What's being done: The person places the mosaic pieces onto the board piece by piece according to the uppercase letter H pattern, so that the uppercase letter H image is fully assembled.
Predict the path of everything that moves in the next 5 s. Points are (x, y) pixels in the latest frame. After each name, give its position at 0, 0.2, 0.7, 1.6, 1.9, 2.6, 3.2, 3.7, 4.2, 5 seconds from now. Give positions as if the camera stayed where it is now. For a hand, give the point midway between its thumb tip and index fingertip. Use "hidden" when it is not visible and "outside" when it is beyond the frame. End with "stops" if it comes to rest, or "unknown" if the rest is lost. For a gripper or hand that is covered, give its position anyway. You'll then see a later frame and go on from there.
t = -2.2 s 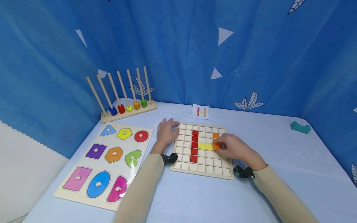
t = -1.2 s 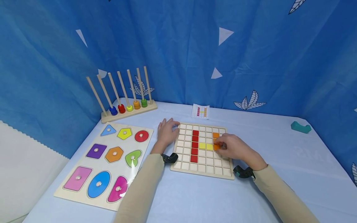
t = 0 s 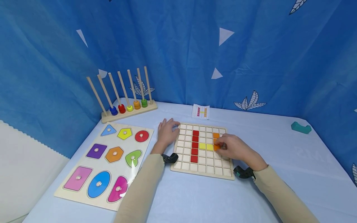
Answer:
right hand: (216, 150) (217, 150) (226, 151) (240, 151) (241, 151) (244, 150) stops

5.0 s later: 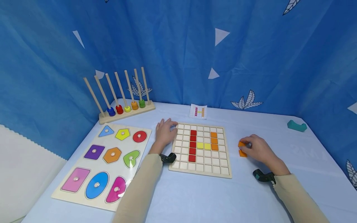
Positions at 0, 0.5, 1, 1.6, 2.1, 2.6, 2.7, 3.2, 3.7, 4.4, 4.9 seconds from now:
orange square mosaic tile: (242, 145) (241, 145) (242, 145) (234, 145) (226, 146) (220, 148) (218, 150) (215, 152) stops
right hand: (241, 147) (241, 147) (241, 147) (234, 147) (225, 149) (218, 152) (217, 153) (214, 155) stops

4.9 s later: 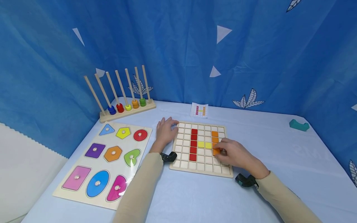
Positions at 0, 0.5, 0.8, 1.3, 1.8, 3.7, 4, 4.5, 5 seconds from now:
right hand: (215, 154) (215, 154) (215, 154) (217, 154) (228, 154) (242, 155) stops

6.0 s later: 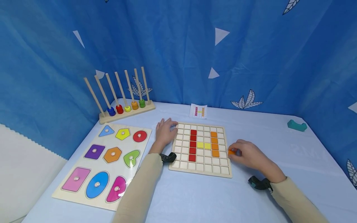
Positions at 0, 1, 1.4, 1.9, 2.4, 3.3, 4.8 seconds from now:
orange square mosaic tile: (231, 152) (222, 155) (223, 156) (223, 156) (221, 158) (217, 160) (216, 160)
right hand: (230, 155) (220, 158) (221, 159) (222, 160) (220, 161) (216, 163) (214, 164)

